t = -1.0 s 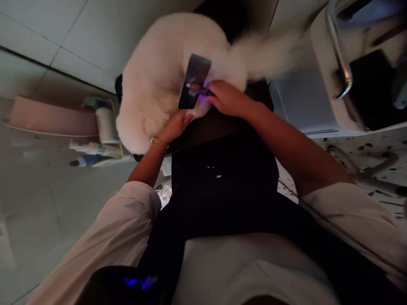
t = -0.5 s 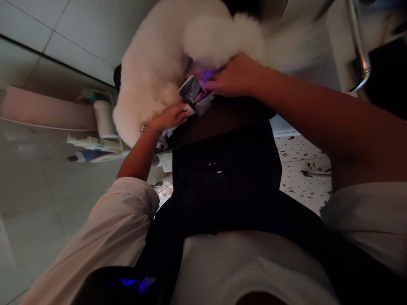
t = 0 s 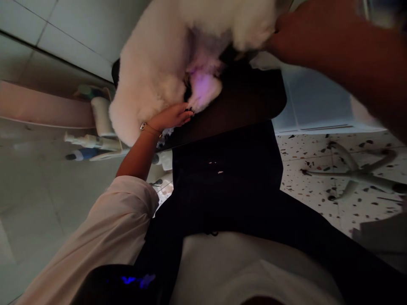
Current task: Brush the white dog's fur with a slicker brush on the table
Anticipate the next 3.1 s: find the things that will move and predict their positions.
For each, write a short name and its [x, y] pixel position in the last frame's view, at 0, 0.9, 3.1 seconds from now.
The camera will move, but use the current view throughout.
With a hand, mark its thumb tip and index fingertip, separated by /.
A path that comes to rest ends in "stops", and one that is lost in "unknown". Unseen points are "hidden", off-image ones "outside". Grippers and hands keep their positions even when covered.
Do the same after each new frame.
right hand: [266, 40]/[276, 61] [251, 69]/[250, 71] [353, 58]/[318, 105]

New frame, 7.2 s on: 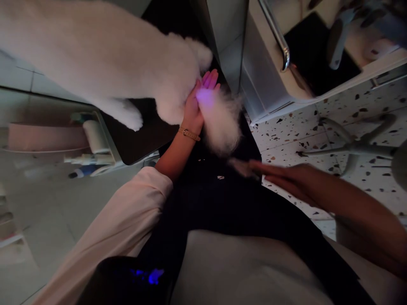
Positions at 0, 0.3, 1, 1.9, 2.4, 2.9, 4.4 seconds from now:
slicker brush: hidden [216, 62] [280, 138] [227, 103] [229, 104] [264, 153] [217, 123]
white fluffy dog: [114, 59] [109, 57] [118, 69] [125, 69] [127, 59] [127, 61] [119, 57]
left hand: [197, 82]/[210, 73] [197, 85]/[214, 78] [206, 94]/[217, 90] [137, 87]/[164, 106] [212, 87]/[209, 106] [207, 87]/[216, 88] [208, 102]/[205, 118]

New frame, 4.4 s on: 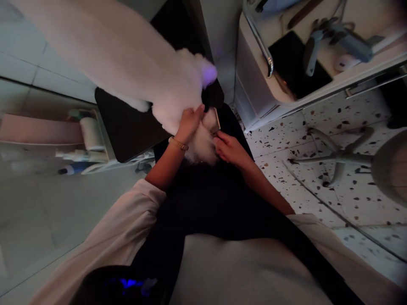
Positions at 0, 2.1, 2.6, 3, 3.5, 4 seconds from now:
slicker brush: [212, 123] [245, 149] [365, 178] [371, 174] [342, 161] [320, 149]
white fluffy dog: [124, 55] hidden [158, 81] [161, 82] [155, 80] [146, 77]
right hand: [210, 138]/[207, 134] [241, 169]/[242, 173] [349, 199]/[323, 217] [372, 201]/[342, 203] [333, 183]/[318, 201] [303, 168]/[287, 167]

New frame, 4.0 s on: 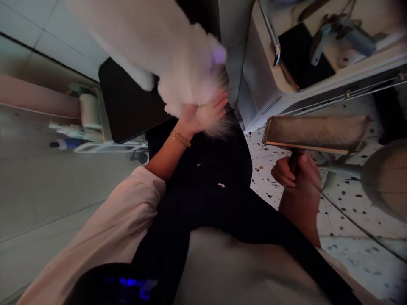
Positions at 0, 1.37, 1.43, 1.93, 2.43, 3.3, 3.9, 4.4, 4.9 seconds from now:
slicker brush: [315, 136] [237, 118] [227, 102] [226, 142] [224, 115] [237, 134] [223, 117] [214, 35] [232, 49]
white fluffy dog: [153, 38] [151, 44] [151, 44] [140, 26] stops
right hand: [297, 153]/[281, 155] [238, 133]/[240, 143] [228, 117]/[229, 129] [232, 153]/[235, 160] [229, 126]/[229, 130] [244, 146]/[249, 151] [230, 123]/[231, 133] [215, 70]/[215, 65] [226, 79]/[228, 76]

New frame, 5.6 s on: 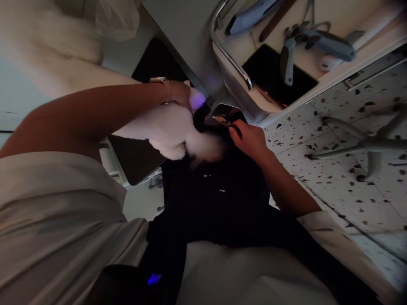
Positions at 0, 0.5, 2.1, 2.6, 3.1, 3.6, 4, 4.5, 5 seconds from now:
slicker brush: [220, 120] [190, 117] hidden [221, 95] [185, 119] [229, 55] [187, 84] [200, 131] [183, 119]
white fluffy dog: [111, 91] [107, 94] [93, 96] [86, 97] [86, 101] [75, 101] [77, 102] [80, 102] [88, 110]
left hand: [187, 115]/[182, 108] [178, 97]/[175, 99] [172, 114]/[167, 110] [169, 116]/[167, 115] [171, 116]/[168, 119] [167, 120]/[165, 119] unknown
right hand: [230, 130]/[231, 128] [206, 121]/[207, 116] unknown

